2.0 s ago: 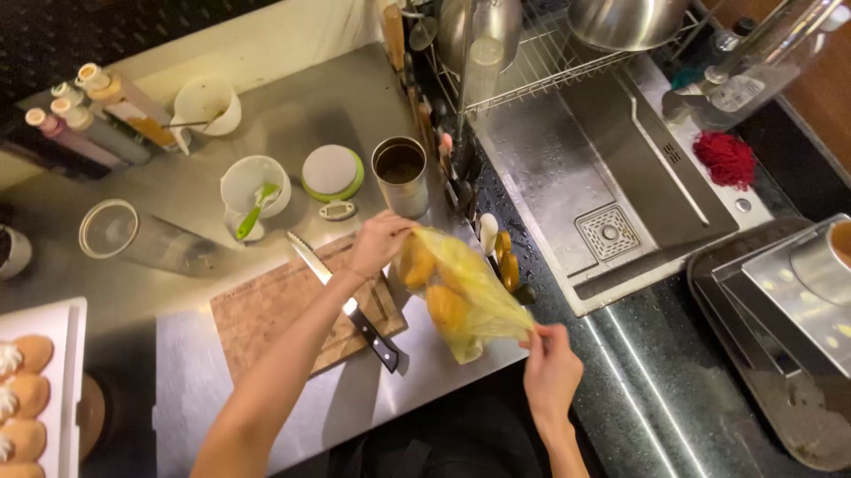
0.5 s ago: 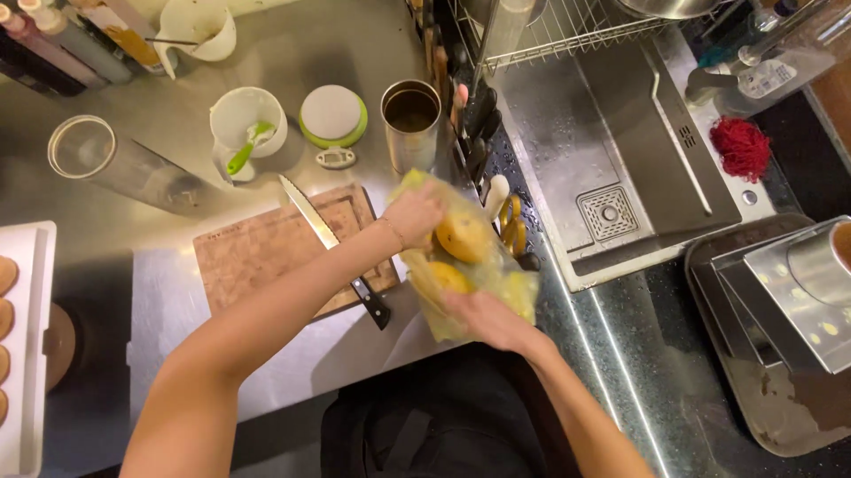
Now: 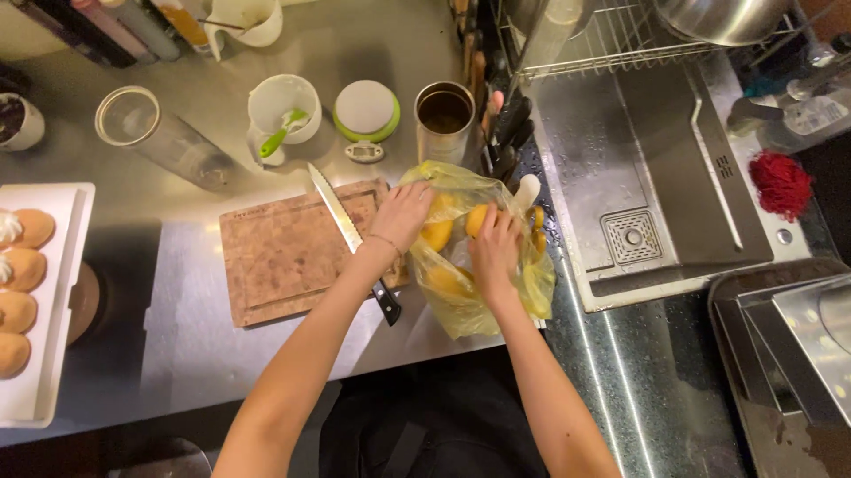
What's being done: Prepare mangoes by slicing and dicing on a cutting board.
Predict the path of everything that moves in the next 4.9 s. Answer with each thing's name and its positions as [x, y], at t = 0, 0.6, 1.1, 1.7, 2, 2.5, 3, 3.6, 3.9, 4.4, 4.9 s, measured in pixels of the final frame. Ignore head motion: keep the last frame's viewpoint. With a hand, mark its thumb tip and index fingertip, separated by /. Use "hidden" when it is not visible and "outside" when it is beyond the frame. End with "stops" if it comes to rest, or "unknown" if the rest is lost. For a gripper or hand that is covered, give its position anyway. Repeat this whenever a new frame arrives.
yellow plastic bag: [476, 255] [501, 267] [501, 267] [509, 268] [509, 299] [491, 290] [510, 296] stops
serrated knife with black handle: [354, 243] [354, 243] [354, 243] [354, 243] [354, 243] [354, 243] [354, 243] [388, 274] [272, 336] [133, 386] [117, 396]
yellow mango with dark spot: [436, 231] [403, 305] [259, 319] [338, 304] [437, 316] [509, 323] [381, 304] [183, 313] [217, 298] [177, 292] [178, 297]
round yellow mango: [481, 220] [450, 229] [450, 229] [452, 237] [460, 235] [477, 230] [488, 264] stops
left hand: [424, 218]/[437, 191] [369, 275]/[437, 276] [216, 314]/[278, 281] [337, 301]/[349, 295] [418, 300]/[443, 295] [506, 246]/[462, 214] [329, 274]/[387, 257] [120, 306]/[189, 273] [155, 276]/[226, 263] [119, 273]/[182, 256] [124, 281]/[173, 256]
right hand: [472, 242]/[494, 202] [411, 335]/[420, 291] [406, 309]/[410, 289] [440, 252]/[460, 248] [453, 260]/[482, 259] [524, 319]/[513, 293] [379, 325]/[406, 279] [401, 334]/[411, 319] [292, 373]/[288, 323] [228, 406]/[199, 352] [212, 413]/[170, 357]

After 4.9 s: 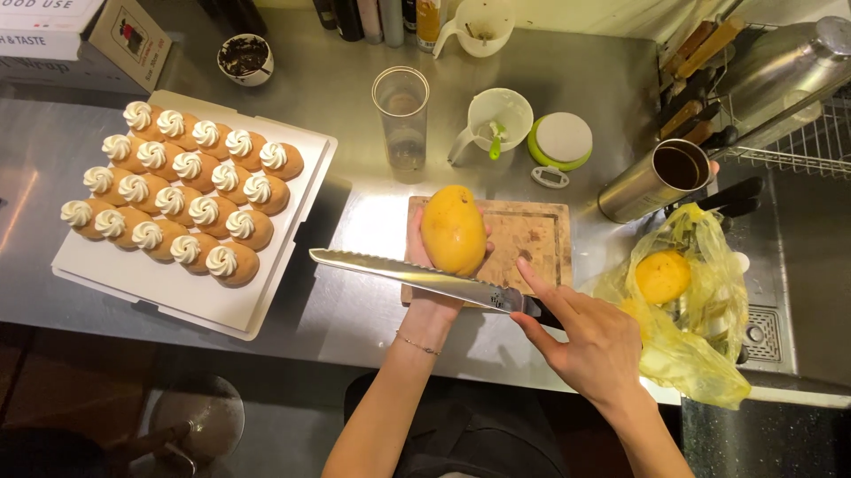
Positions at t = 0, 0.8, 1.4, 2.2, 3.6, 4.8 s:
serrated knife with black handle: [445, 283] [442, 267] [467, 271] [467, 260] [475, 239] [503, 251]
yellow mango with dark spot: [452, 231] [465, 230] [462, 232] [453, 219] [506, 243] [486, 250]
left hand: [417, 208]/[461, 199] [425, 215]/[463, 208] [422, 223]/[453, 219] [417, 206]/[445, 203] [467, 228]/[492, 218] [447, 223]/[484, 209]
right hand: [513, 314]/[520, 257] [507, 301]/[516, 244] [530, 299]/[537, 249] [521, 286]/[529, 246] [535, 278]/[546, 243] [572, 293]/[579, 248]

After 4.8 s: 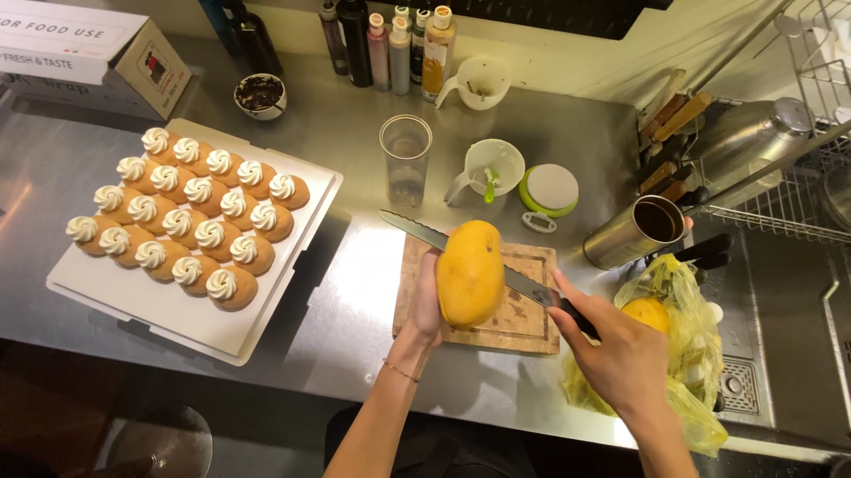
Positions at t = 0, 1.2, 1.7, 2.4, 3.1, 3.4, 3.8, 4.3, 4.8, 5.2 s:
serrated knife with black handle: [492, 270] [508, 271] [531, 257] [538, 296] [500, 255] [499, 230] [487, 259] [430, 280] [431, 284] [440, 278]
yellow mango with dark spot: [471, 274] [461, 294] [462, 276] [414, 273] [438, 271] [440, 260] [434, 242] [428, 243] [434, 246] [448, 250]
left hand: [435, 247]/[470, 235] [433, 274]/[485, 279] [481, 294]/[451, 259] [390, 262]/[410, 259] [411, 242]/[443, 248] [438, 244]/[434, 233] [409, 211]/[442, 213] [407, 211]/[452, 219] [408, 220]/[437, 212] [419, 226]/[448, 211]
right hand: [551, 315]/[557, 273] [544, 299]/[558, 259] [543, 305]/[519, 300] [542, 329]/[517, 327] [493, 304]/[473, 302] [465, 284]/[460, 281] [513, 290]/[510, 261] [489, 314]/[491, 271] [491, 317]/[495, 271] [490, 310]/[496, 262]

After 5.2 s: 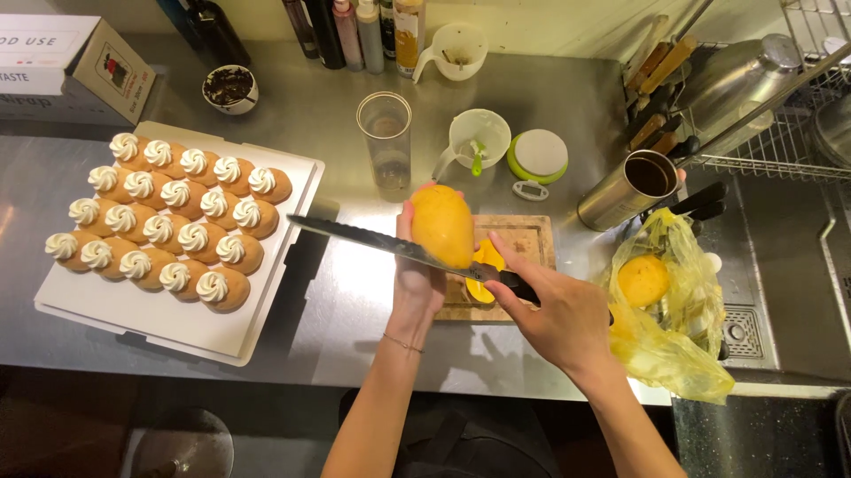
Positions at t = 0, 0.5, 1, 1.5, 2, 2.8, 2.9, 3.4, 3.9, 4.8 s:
serrated knife with black handle: [432, 256] [439, 247] [464, 250] [485, 251] [492, 250] [487, 243] [483, 238] [478, 227] [469, 226] [489, 228]
yellow mango with dark spot: [441, 226] [437, 219] [454, 229] [449, 229] [439, 230] [468, 229] [470, 229] [468, 223] [477, 248] [483, 261]
left hand: [408, 204]/[439, 185] [404, 203]/[428, 187] [418, 216]/[449, 207] [419, 216]/[447, 211] [407, 216]/[440, 214] [432, 200]/[463, 184] [434, 198]/[464, 182] [428, 198]/[454, 175] [445, 209]/[477, 190] [454, 220]/[492, 205]
right hand: [487, 286]/[491, 235] [498, 275]/[504, 229] [501, 271]/[504, 230] [517, 271]/[525, 235] [531, 274]/[536, 239] [535, 277]/[535, 234] [528, 275]/[530, 232] [529, 267]/[536, 226] [525, 265]/[525, 224] [548, 271]/[548, 225]

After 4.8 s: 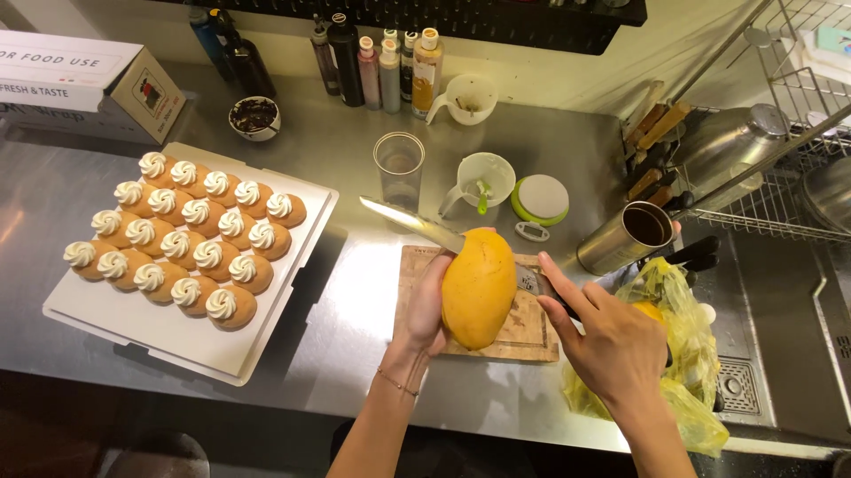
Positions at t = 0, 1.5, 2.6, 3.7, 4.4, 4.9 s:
serrated knife with black handle: [485, 256] [659, 331] [604, 357] [459, 310] [379, 353] [388, 329]
yellow mango with dark spot: [477, 288] [383, 283] [529, 292] stops
mango cheek: [486, 310] [486, 310] [486, 310] [478, 314] [471, 349] [471, 349]
mango cheek: hidden [451, 296] [451, 296] [376, 321] [410, 310] [419, 298]
left hand: [451, 248]/[487, 235] [354, 257]/[397, 270] [498, 265]/[493, 242] [377, 311]/[378, 300] [388, 265]/[410, 281] [400, 256]/[413, 276]
right hand: [541, 299]/[541, 255] [638, 387]/[594, 375] [603, 411]/[577, 406] [444, 328]/[504, 290] [442, 382]/[446, 334] [437, 362]/[433, 326]

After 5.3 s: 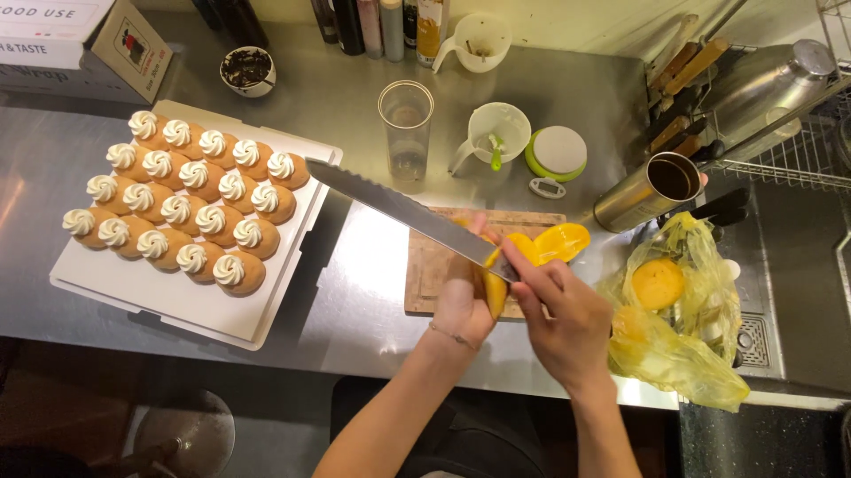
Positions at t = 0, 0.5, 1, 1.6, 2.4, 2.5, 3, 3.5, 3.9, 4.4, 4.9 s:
serrated knife with black handle: [459, 239] [546, 238] [488, 225] [445, 264] [445, 253] [445, 250] [451, 247] [459, 240] [461, 232] [461, 212] [517, 231]
mango cheek: [493, 279] [454, 240] [470, 241] [474, 233] [472, 236] [475, 236] [480, 246] [491, 264] [492, 276] [489, 287] [433, 238]
left hand: [470, 223]/[478, 229] [440, 205]/[456, 219] [462, 193]/[466, 206] [460, 187]/[474, 209] [418, 193]/[469, 199] [420, 192]/[472, 200] [426, 199]/[480, 210] [437, 208]/[509, 200] [445, 201]/[532, 193] [461, 216]/[536, 221] [435, 209]/[437, 221]
right hand: [510, 284]/[509, 247] [559, 262]/[549, 244] [529, 282]/[513, 274] [484, 298]/[487, 264] [494, 292]/[498, 250] [495, 291]/[499, 247] [501, 291]/[504, 244] [515, 280]/[507, 235] [511, 274]/[513, 228] [522, 255]/[512, 219] [533, 257]/[517, 237]

